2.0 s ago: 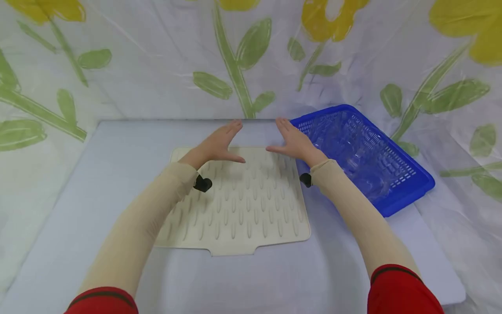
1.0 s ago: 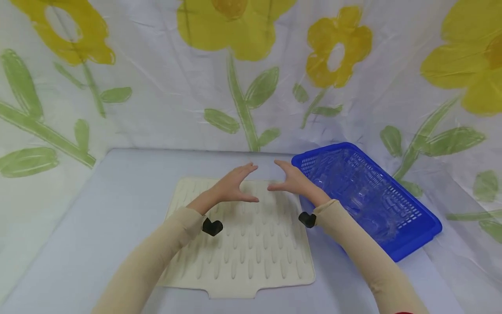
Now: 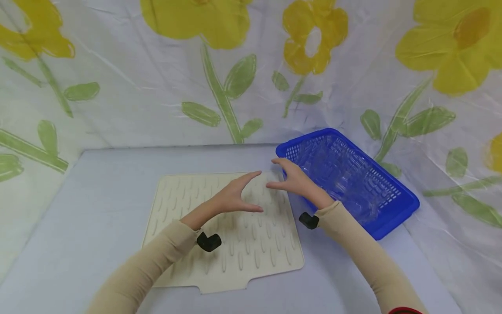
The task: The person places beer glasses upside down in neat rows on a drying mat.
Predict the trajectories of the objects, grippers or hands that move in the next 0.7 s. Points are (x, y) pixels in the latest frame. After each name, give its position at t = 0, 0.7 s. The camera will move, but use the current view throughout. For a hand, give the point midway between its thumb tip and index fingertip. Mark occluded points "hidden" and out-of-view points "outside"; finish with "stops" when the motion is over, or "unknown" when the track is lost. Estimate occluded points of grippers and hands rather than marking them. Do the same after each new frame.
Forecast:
left hand: (257, 191) (263, 206)
right hand: (266, 172) (293, 180)

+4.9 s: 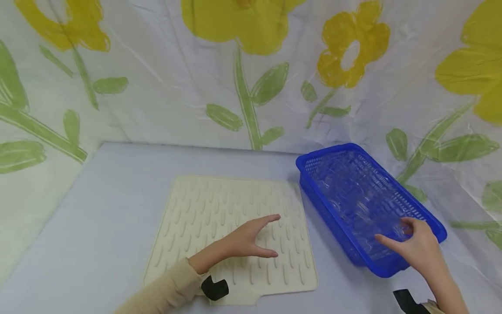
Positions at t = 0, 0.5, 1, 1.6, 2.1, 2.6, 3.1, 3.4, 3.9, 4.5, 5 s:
clear beer glass with handle: (381, 235) (388, 232) (388, 231) (372, 220) (343, 217) (319, 215) (302, 210) (298, 204) (291, 205) (290, 210) (285, 211)
right hand: (389, 228) (400, 225) (406, 223) (396, 217) (371, 214) (347, 211) (332, 210) (327, 206) (317, 204) (312, 209) (308, 212)

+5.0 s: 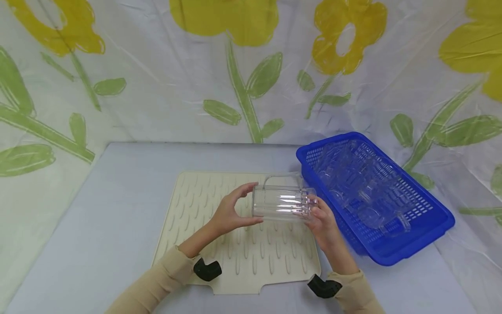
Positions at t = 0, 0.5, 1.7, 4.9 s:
clear beer glass with handle: (283, 203) (279, 204) (262, 202) (188, 175)
left hand: (253, 203) (250, 205) (241, 200) (181, 164)
right hand: (307, 204) (303, 204) (285, 205) unknown

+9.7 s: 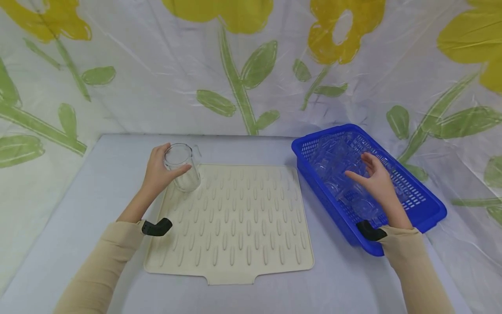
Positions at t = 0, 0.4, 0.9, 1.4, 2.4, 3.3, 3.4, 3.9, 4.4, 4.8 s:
clear beer glass with handle: (344, 174) (344, 174) (344, 174) (344, 174) (342, 176) (344, 173) (345, 174) (350, 170) (358, 165) (362, 166)
right hand: (355, 163) (351, 167) (349, 166) (347, 165) (343, 168) (346, 166) (348, 166) (358, 161) (369, 156) (374, 158)

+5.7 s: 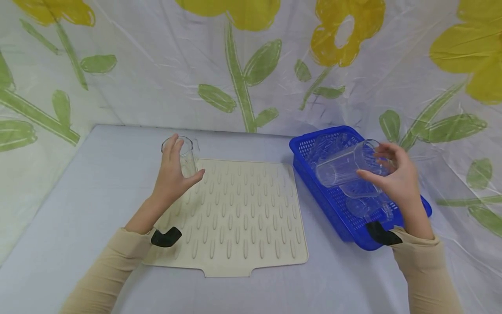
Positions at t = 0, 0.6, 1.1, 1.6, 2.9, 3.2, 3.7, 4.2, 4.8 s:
clear beer glass with handle: (349, 164) (330, 170) (305, 177) (285, 184) (268, 192) (268, 192) (268, 194) (267, 193) (264, 187)
left hand: (190, 156) (195, 166) (216, 178) (229, 192) (244, 200) (244, 199) (244, 198) (246, 193) (252, 182)
right hand: (366, 158) (355, 165) (331, 171) (306, 175) (291, 184) (290, 186) (287, 190) (285, 192) (283, 193)

